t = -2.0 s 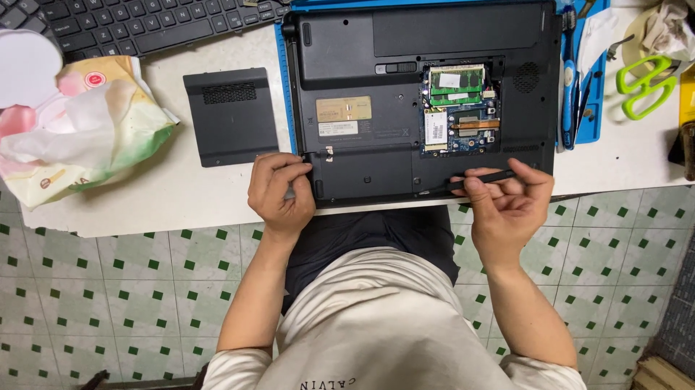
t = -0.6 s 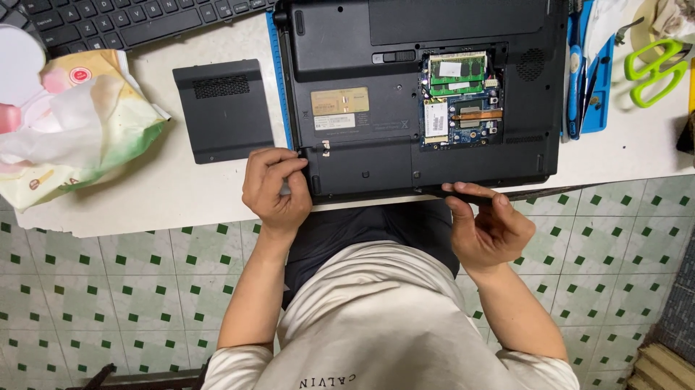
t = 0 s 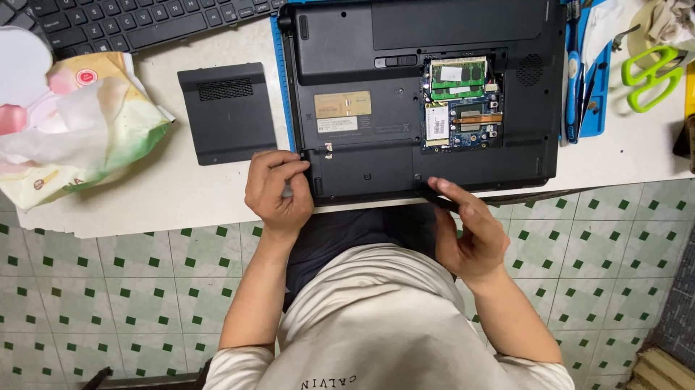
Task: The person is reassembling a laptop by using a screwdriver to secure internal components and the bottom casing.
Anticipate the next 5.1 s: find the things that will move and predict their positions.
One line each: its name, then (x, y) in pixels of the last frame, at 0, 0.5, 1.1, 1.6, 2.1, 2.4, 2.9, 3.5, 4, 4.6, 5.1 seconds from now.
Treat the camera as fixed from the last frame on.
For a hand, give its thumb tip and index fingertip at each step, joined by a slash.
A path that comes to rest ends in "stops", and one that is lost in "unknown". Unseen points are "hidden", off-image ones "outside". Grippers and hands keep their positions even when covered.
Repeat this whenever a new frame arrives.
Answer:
black precision screwdriver: (445, 204) (448, 200) (443, 207) (439, 200) (447, 209) (450, 211) (442, 216) (556, 101) outside outside outside
left hand: (289, 163)/(309, 165) (288, 164)/(307, 166) (275, 162)/(289, 163) (275, 163)/(287, 163) (275, 151)/(293, 162) (275, 153)/(292, 162) (276, 158)/(290, 167) (278, 160)/(291, 165) (277, 154)/(291, 159) (276, 156)/(291, 159) (270, 155)/(285, 159)
right hand: (435, 207)/(461, 202) (432, 202)/(466, 199) (439, 210)/(463, 213) (428, 213)/(468, 213) (426, 205)/(436, 205) (431, 211)/(456, 219) (426, 215)/(441, 224) (519, 102)/(612, 101) outside outside outside

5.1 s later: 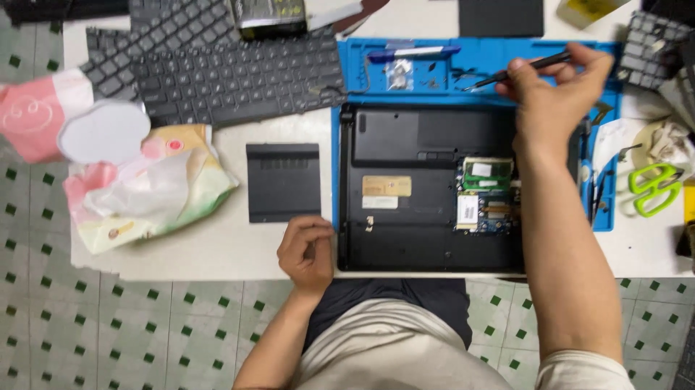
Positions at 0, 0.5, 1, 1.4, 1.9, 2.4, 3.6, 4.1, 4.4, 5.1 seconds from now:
black precision screwdriver: (519, 70) (426, 204) (378, 250) (379, 249) (379, 250) (378, 250) (378, 254) stops
left hand: (320, 228)/(333, 234) (289, 241)/(290, 239) (288, 280)/(277, 253) (289, 279)/(279, 251) (293, 274)/(282, 252) (297, 270)/(285, 252) (301, 268)/(292, 252) stops
right hand: (519, 61)/(565, 54) (420, 200)/(463, 184) (376, 249)/(409, 230) (373, 246)/(408, 220) (372, 248)/(406, 221) (371, 249)/(406, 223) (373, 251)/(408, 228) (374, 254)/(411, 231) stops

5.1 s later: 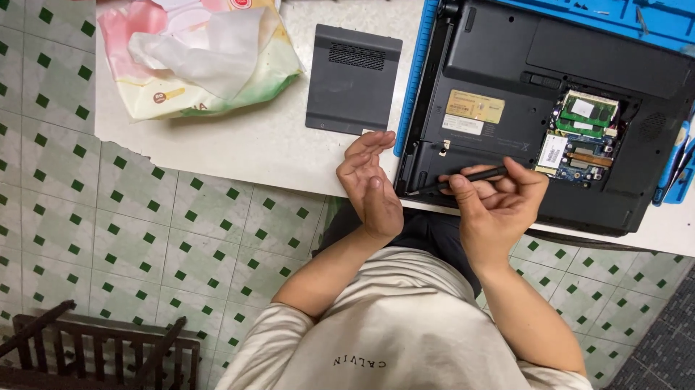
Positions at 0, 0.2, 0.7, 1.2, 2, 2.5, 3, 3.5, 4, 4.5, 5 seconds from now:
black precision screwdriver: (459, 181) (458, 181) (458, 192) (434, 205) (438, 208) (430, 210) (432, 206) (423, 206) (433, 202) (427, 198) (435, 223)
right hand: (457, 178)/(508, 162) (454, 178)/(505, 162) (446, 191)/(497, 185) (418, 210)/(441, 208) (420, 212)/(454, 216) (415, 211)/(432, 215) (419, 206)/(433, 213) (423, 210)/(424, 208) (422, 202)/(444, 207) (420, 209)/(419, 202) (426, 232)/(409, 201)

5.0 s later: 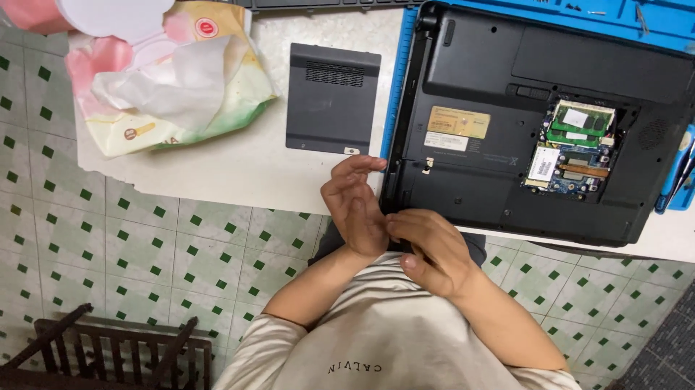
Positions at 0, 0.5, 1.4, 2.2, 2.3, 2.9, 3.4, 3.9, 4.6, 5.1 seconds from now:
black precision screwdriver: (415, 249) (411, 246) (588, 220) (671, 224) (663, 229) (659, 238) (672, 236) (683, 246) outside outside
black laptop: (536, 138) (536, 138) (536, 142) (543, 140) (539, 142) (537, 139) (545, 135) (554, 130) (546, 138) (546, 138)
left hand: (355, 197)/(357, 181) (357, 197)/(357, 183) (370, 195)/(361, 182) (388, 189)/(377, 181) (388, 190)/(373, 182) (404, 182)/(387, 172) (381, 202)/(360, 171) (384, 178)/(367, 159) (352, 192)/(344, 181) (334, 183)/(330, 180)
right hand: (405, 259)/(389, 226) (396, 253)/(385, 227) (580, 217)/(653, 236) (676, 223)/outside (664, 228)/outside (657, 234)/outside (672, 239)/outside (653, 242)/outside outside outside

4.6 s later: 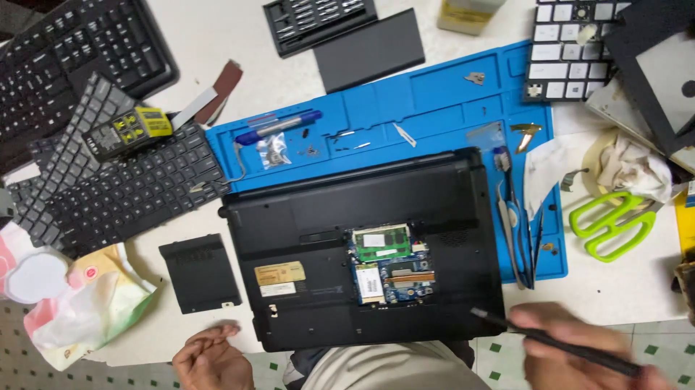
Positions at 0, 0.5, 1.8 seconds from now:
black precision screwdriver: (559, 343) (342, 117) (438, 160)
right hand: (645, 359)/(546, 332) (338, 123)/(350, 81) (425, 165)/(479, 133)

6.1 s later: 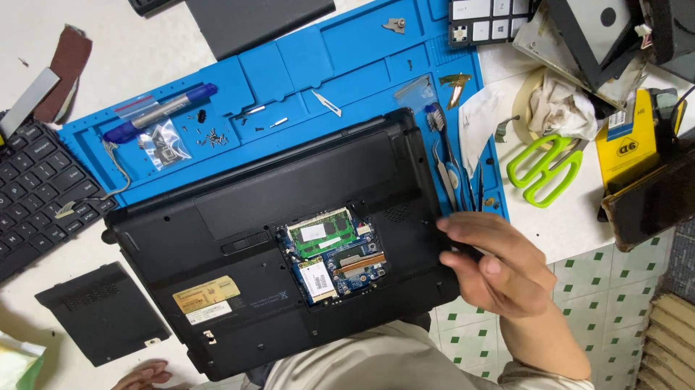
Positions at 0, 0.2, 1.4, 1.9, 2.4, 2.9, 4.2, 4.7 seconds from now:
black precision screwdriver: (467, 250) (468, 255) (466, 250) (462, 243) (455, 251) (449, 217) (322, 167) (520, 263)
left hand: (105, 388)/(124, 369) (126, 388)/(144, 369) outside/(149, 380) outside outside outside outside outside/(147, 386)
right hand: (451, 253)/(472, 268) (442, 251)/(474, 267) (457, 243)/(487, 260) (441, 236)/(498, 252) (441, 239)/(488, 265) (423, 202)/(463, 215) (320, 167)/(364, 160) (513, 256)/(586, 270)

